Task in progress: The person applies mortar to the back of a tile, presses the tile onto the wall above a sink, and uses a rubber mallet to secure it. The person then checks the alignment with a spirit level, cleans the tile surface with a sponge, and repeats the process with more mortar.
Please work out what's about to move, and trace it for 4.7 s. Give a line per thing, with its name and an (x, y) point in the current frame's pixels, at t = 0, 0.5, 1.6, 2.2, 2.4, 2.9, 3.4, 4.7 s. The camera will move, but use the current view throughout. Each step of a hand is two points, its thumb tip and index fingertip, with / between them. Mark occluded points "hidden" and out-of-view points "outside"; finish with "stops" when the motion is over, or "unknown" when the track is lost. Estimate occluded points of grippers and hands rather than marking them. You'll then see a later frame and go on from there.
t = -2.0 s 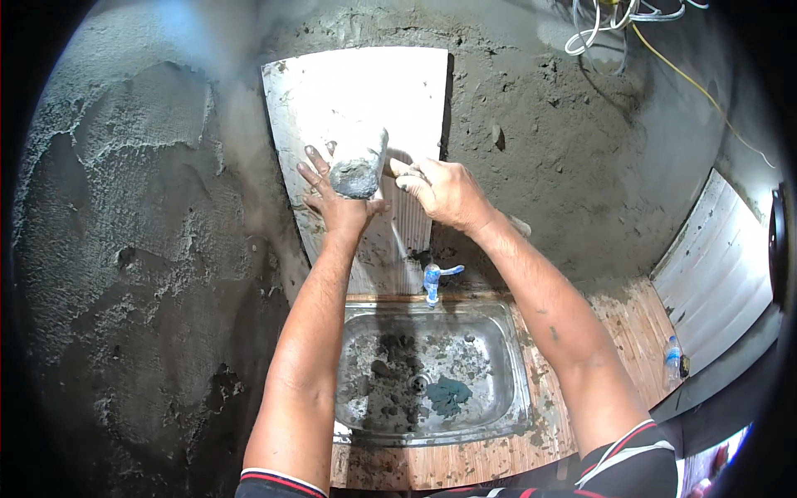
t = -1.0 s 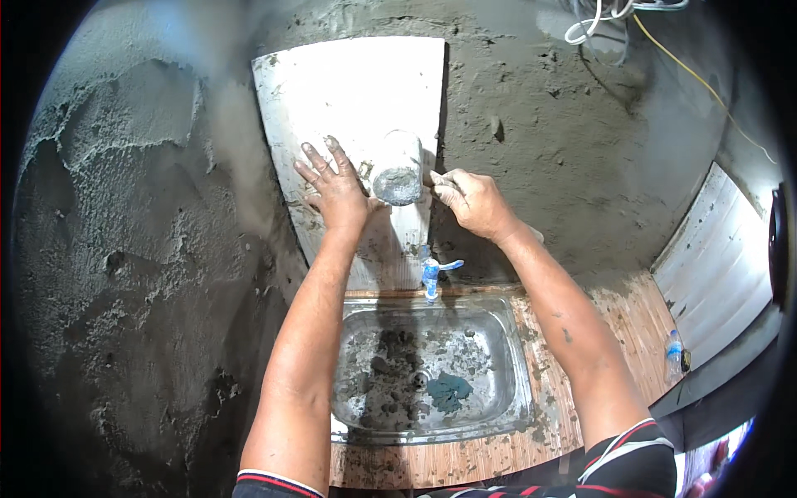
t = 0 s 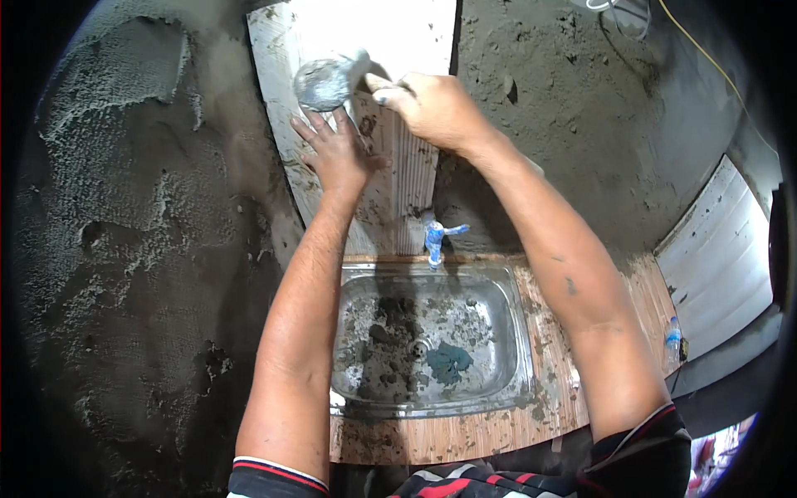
rubber mallet with wooden handle: (359, 83) (503, 295) (367, 260) (373, 269) (389, 290) (350, 264) (334, 230) (364, 119)
left hand: (383, 161)/(333, 98) (319, 160)/(324, 102) (323, 165)/(331, 98) (340, 166)/(337, 96) (354, 171)/(329, 98) (350, 182)/(315, 96) (342, 153)/(320, 101) (386, 166)/(323, 136)
right hand: (381, 93)/(395, 97) (511, 301)/(519, 303) (376, 270)/(385, 262) (378, 279)/(392, 278) (395, 299)/(403, 288) (366, 273)/(375, 269) (349, 248)/(357, 247) (389, 129)/(404, 127)

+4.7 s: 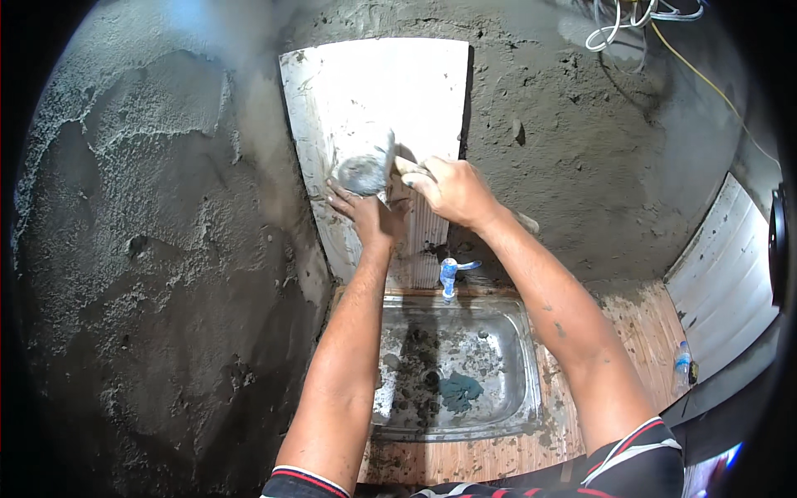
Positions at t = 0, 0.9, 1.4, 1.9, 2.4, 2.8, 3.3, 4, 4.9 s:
rubber mallet with wooden handle: (389, 163) (478, 201) (425, 242) (426, 231) (525, 361) (434, 310) (427, 291) (492, 339) (598, 356)
left hand: (407, 205)/(350, 174) (384, 241)/(355, 205) (366, 212)/(362, 150) (368, 205)/(359, 149) (377, 213)/(353, 149) (393, 215)/(361, 148) (394, 218)/(356, 150) (384, 212)/(356, 160) (400, 370)/(378, 328)
right hand: (411, 173)/(424, 171) (496, 214)/(503, 210) (441, 242)/(454, 231) (445, 234)/(458, 225) (539, 365)/(546, 360) (440, 320)/(452, 318) (434, 305)/(450, 309) (503, 343)/(514, 343) (602, 365)/(605, 361)

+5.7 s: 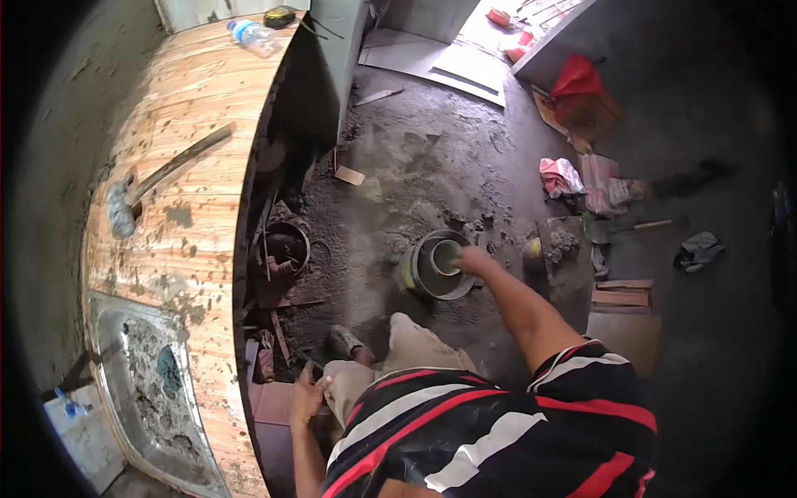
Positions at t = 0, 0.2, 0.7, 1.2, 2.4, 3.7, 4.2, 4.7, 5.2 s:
silver spirit level: hidden hidden (403, 479) hidden hidden (408, 461) (413, 432) (416, 370) (346, 426)
white plastic water scoop: (446, 258) (445, 256) (445, 256) (445, 256) (441, 252) (439, 273) stops
left hand: (326, 386)/(308, 370) (344, 417)/(339, 419) (385, 370)/(368, 369) (417, 328)/(405, 327) (440, 268)/(440, 267) (397, 450)/(401, 445) (442, 419)/(439, 420) (461, 407)/(450, 402) (390, 448)/(373, 433)
right hand: (436, 262)/(439, 261) (496, 276)/(498, 267) (468, 245)/(465, 240) (496, 272)/(500, 270) (438, 261)/(437, 262) (441, 284)/(445, 282) (413, 375)/(405, 376) (384, 324)/(379, 322) (331, 255)/(314, 252)

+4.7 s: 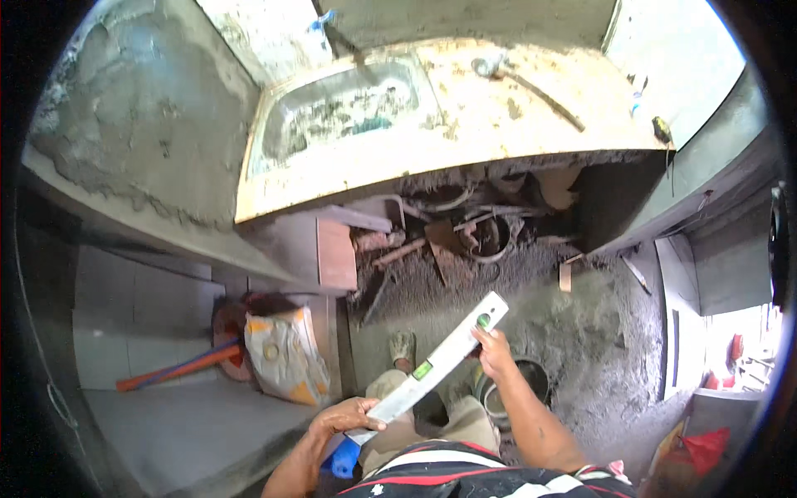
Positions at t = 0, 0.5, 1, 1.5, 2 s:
silver spirit level: (426, 370) (413, 261) (281, 122) (223, 49) (220, 38)
left hand: (384, 423)/(386, 412) (352, 333)/(363, 320) (287, 171)/(287, 156) (274, 39)/(269, 42) (275, 24)/(269, 27)
right hand: (472, 329)/(472, 325) (555, 237)/(543, 231) (528, 40)/(520, 49) (561, 88)/(562, 80) (561, 89)/(563, 81)

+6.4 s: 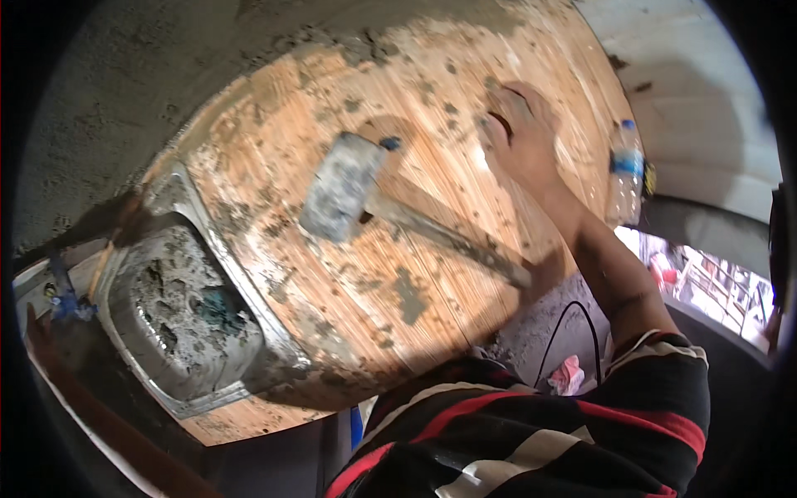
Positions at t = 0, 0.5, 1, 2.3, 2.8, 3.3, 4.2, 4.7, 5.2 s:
right hand: (492, 121)/(499, 95) (476, 126)/(487, 102) (474, 91)/(474, 61) (468, 71)/(471, 52) (467, 71)/(473, 52) (469, 72)/(473, 52) (475, 76)/(475, 56) stops

